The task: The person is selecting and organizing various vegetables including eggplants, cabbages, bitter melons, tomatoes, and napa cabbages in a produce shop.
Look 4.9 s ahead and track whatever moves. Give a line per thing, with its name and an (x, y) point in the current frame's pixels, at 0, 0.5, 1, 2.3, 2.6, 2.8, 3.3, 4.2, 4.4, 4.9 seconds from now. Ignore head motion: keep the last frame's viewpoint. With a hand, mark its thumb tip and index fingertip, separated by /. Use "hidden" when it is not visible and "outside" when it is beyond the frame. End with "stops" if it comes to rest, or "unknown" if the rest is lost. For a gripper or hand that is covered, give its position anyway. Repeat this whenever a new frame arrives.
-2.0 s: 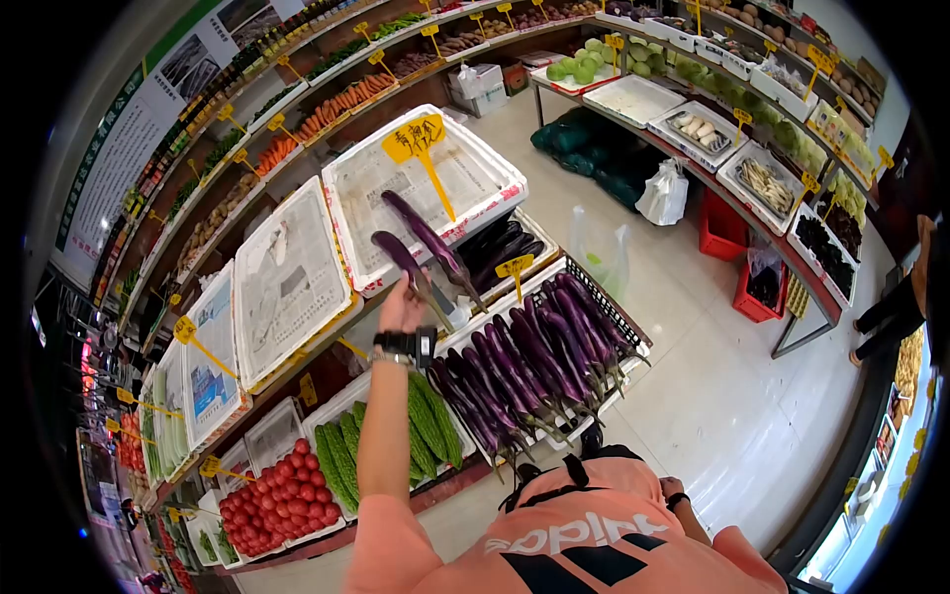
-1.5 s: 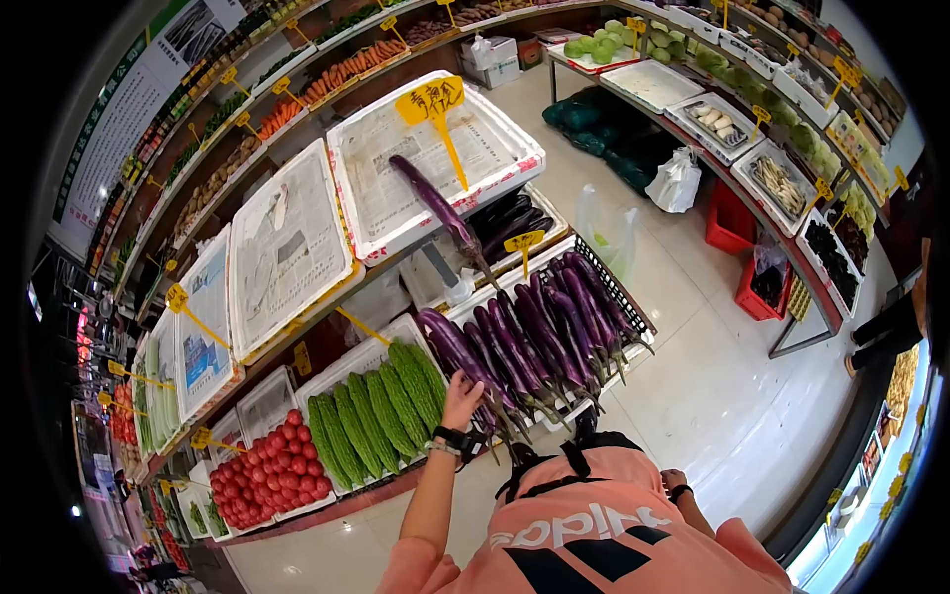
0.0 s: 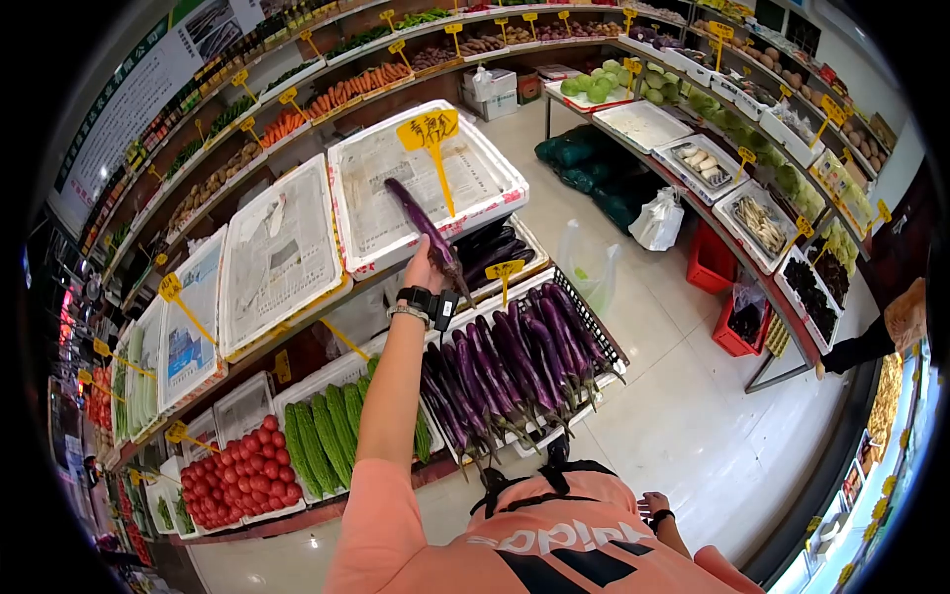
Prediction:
long purple eggplant: (423, 226) (451, 260) (482, 362) hidden hidden hidden hidden hidden hidden hidden
left hand: (426, 236)/(440, 241) (467, 294)/(474, 289) (508, 409)/(496, 395) (517, 419)/(507, 415) (512, 432)/(513, 427) (526, 454)/(523, 446) (552, 486)/(547, 482) (706, 417)/(701, 421) (715, 387)/(712, 392) (716, 293)/(716, 295)
right hand: (646, 495)/(643, 495) (639, 516)/(637, 516) (644, 502)/(640, 503) (673, 457)/(670, 460) (664, 448)/(661, 450) (654, 503)/(652, 506) (668, 545)/(664, 547) (710, 541)/(703, 543) (756, 493)/(752, 495) (797, 303)/(793, 301)

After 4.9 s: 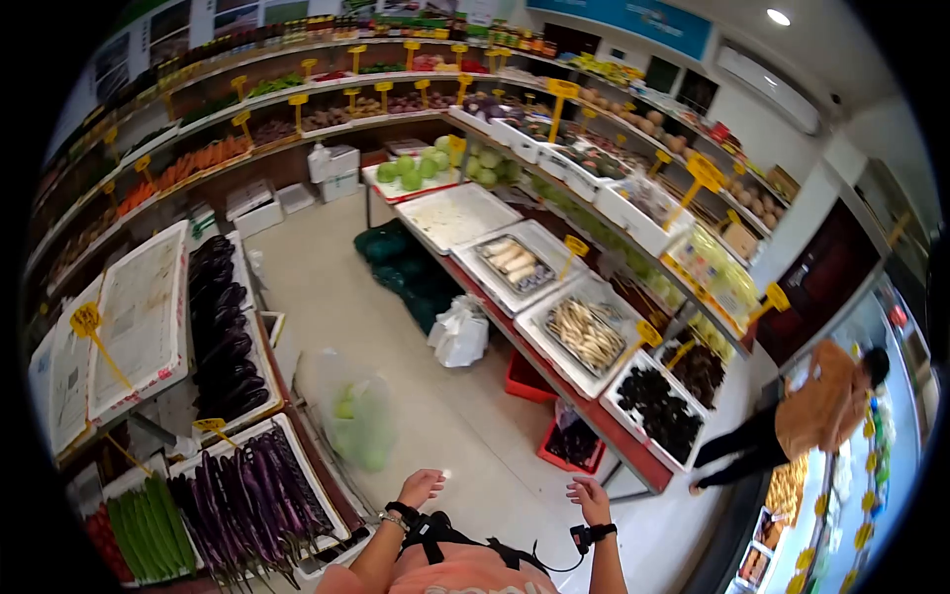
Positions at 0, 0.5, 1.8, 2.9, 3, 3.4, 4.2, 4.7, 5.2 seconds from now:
round green cabbage: (411, 181) (411, 181) (411, 181) (413, 180) (413, 182) (413, 185) (412, 175) (423, 200) (445, 220)
left hand: (434, 477)/(440, 476) (408, 407)/(411, 408) (338, 217)/(340, 219) (333, 162)/(333, 168) (335, 161)/(335, 167) (340, 154)/(341, 159) (365, 169)/(363, 164) (373, 170)/(369, 168) (373, 172)/(369, 166)
right hand: (579, 487)/(575, 481) (500, 363)/(496, 361) (402, 197)/(403, 197) (402, 174)/(416, 165) (403, 175)/(417, 166) (402, 178)/(413, 168) (405, 157)/(419, 161) (419, 175)/(430, 184) (433, 199)/(453, 199)

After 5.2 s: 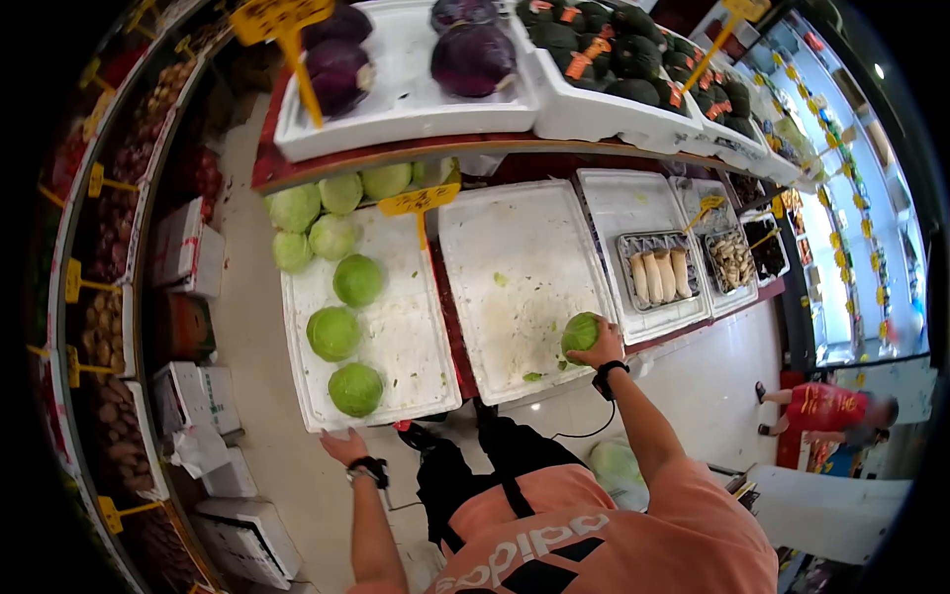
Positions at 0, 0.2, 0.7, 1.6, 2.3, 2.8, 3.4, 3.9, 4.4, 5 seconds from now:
round green cabbage: (356, 389) (356, 389) (356, 389) (356, 389) (360, 383) (348, 386) (407, 401) (543, 368) (552, 344) (545, 340)
left hand: (350, 430)/(321, 430) (438, 434)/(422, 432) (486, 397)/(486, 399) (407, 411)/(395, 400) (381, 394)/(332, 372) (356, 387)/(325, 372) (385, 409)/(401, 394) (560, 392)/(562, 345) (571, 366)/(580, 325) (534, 353)/(527, 310)
right hand: (576, 355)/(597, 318) (578, 356)/(592, 318) (581, 354)/(597, 315) (588, 351)/(613, 311) (603, 449)/(625, 439) (592, 493)/(603, 496) (572, 449)/(583, 444) (558, 439)/(566, 432) (595, 444)/(596, 444) (589, 435)/(587, 436)

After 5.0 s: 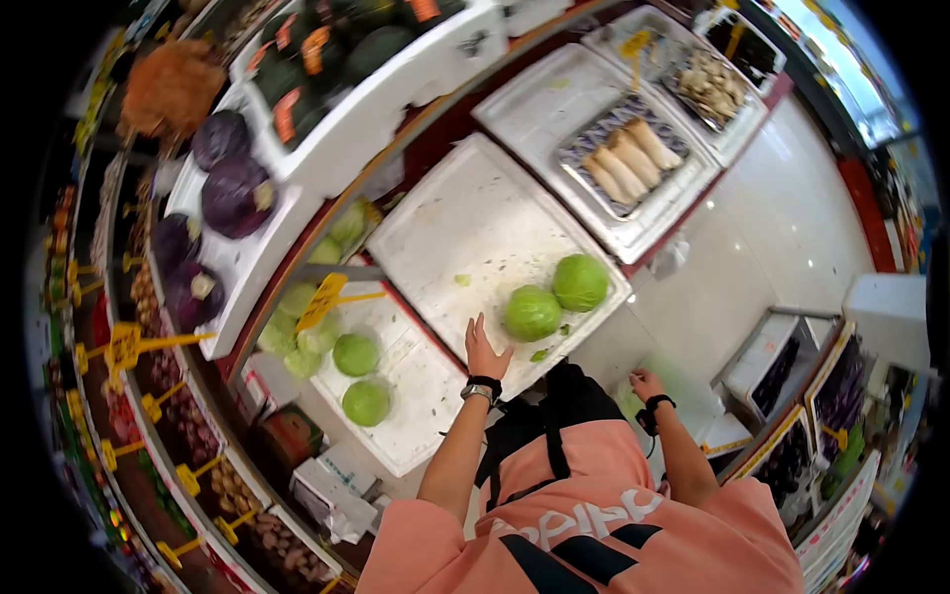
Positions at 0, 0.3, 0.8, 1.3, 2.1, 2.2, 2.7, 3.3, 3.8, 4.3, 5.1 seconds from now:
round green cabbage: (367, 402) (367, 402) (364, 401) (374, 426) (443, 472) (445, 471) (468, 403) (515, 245) (536, 233) (525, 233) (525, 233)
left hand: (513, 347)/(481, 314) (398, 397)/(353, 397) (367, 398)/(336, 401) (349, 447)/(358, 432) (403, 509)/(415, 471) (401, 512)/(416, 475) (486, 425)/(436, 397) (545, 260)/(513, 219) (562, 250)/(547, 204) (547, 272)/(512, 235) (557, 330)/(521, 300)
right hand: (631, 376)/(633, 374) (627, 375)/(629, 373) (641, 393)/(644, 390) (551, 474)/(547, 462) (617, 430)/(622, 428) (620, 423)/(624, 421) (638, 391)/(638, 392) (656, 396)/(653, 398) (657, 440)/(654, 444) (662, 388)/(664, 383) (577, 307)/(566, 258)

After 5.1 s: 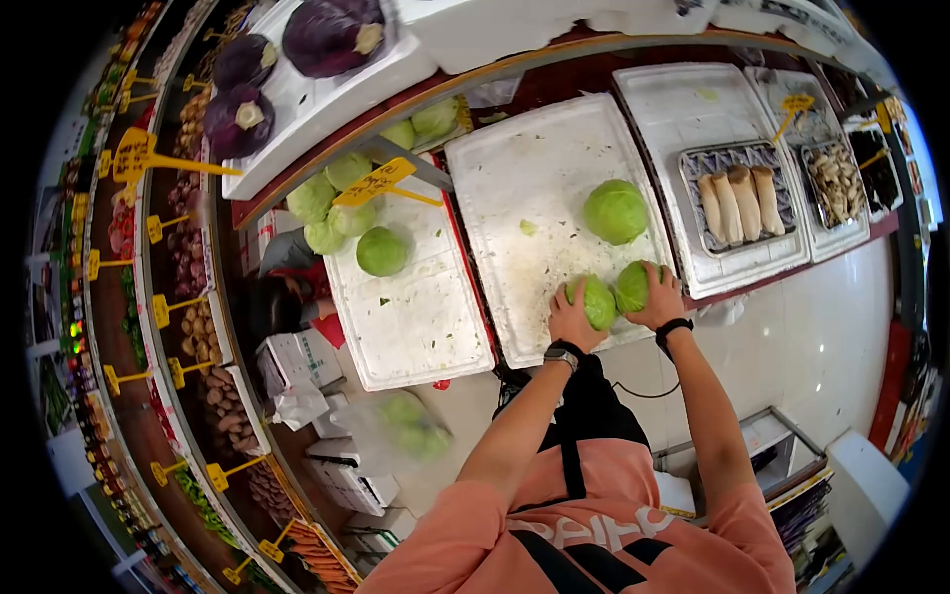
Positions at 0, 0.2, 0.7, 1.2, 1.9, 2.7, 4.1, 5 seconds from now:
round green cabbage: (382, 251) (382, 251) (382, 251) (381, 248) (392, 256) (534, 323) (527, 329) (527, 329)
left hand: (603, 327)/(584, 280) (599, 335)/(581, 289) (495, 323)/(467, 302) (392, 255)/(351, 250) (398, 259)/(364, 245) (539, 346)/(522, 301) (445, 412)/(429, 395) (482, 407)/(474, 394)
right hand: (633, 315)/(647, 262) (634, 321)/(644, 268) (583, 336)/(580, 291) (565, 332)/(570, 284) (566, 325)/(567, 281) (567, 327)/(569, 282) (564, 337)/(569, 289) (578, 346)/(577, 302)

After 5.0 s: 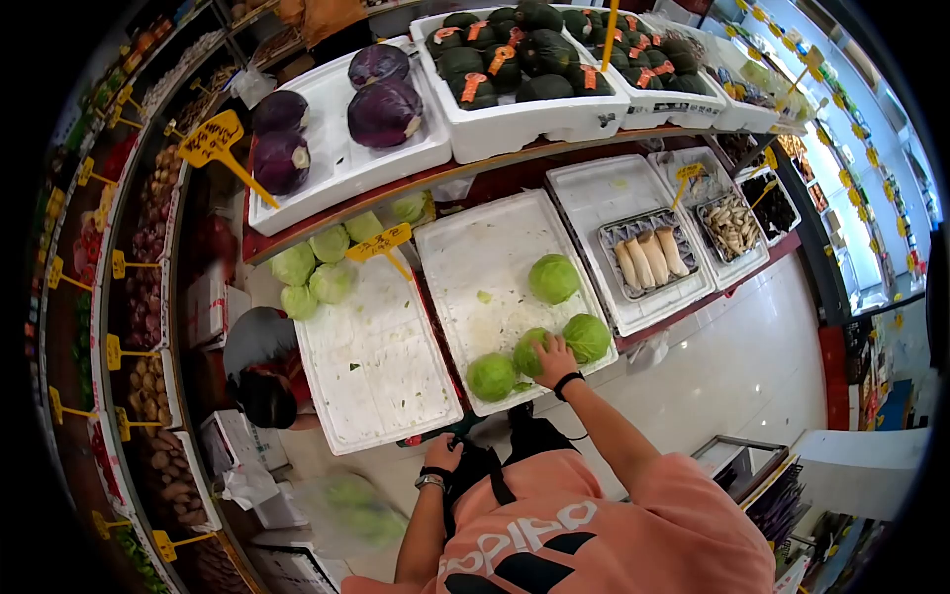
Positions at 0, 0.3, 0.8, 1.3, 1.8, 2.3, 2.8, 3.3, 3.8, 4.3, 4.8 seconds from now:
left hand: (461, 444)/(452, 436) (470, 449)/(461, 441) (473, 455)/(464, 451) (471, 462)/(462, 459) (468, 457)/(460, 455) (467, 456)/(462, 454) (470, 456)/(464, 454) (451, 454)/(446, 453) (426, 498)/(428, 499) (426, 516)/(428, 519) (622, 458)/(620, 452)
right hand: (539, 378)/(535, 341) (538, 374)/(528, 335) (540, 376)/(525, 338) (542, 385)/(525, 347) (542, 385)/(525, 349) (541, 386)/(526, 349) (540, 385)/(526, 347) (543, 389)/(535, 355) (587, 447)/(600, 427) (611, 500)/(617, 493) (658, 526)/(656, 524)

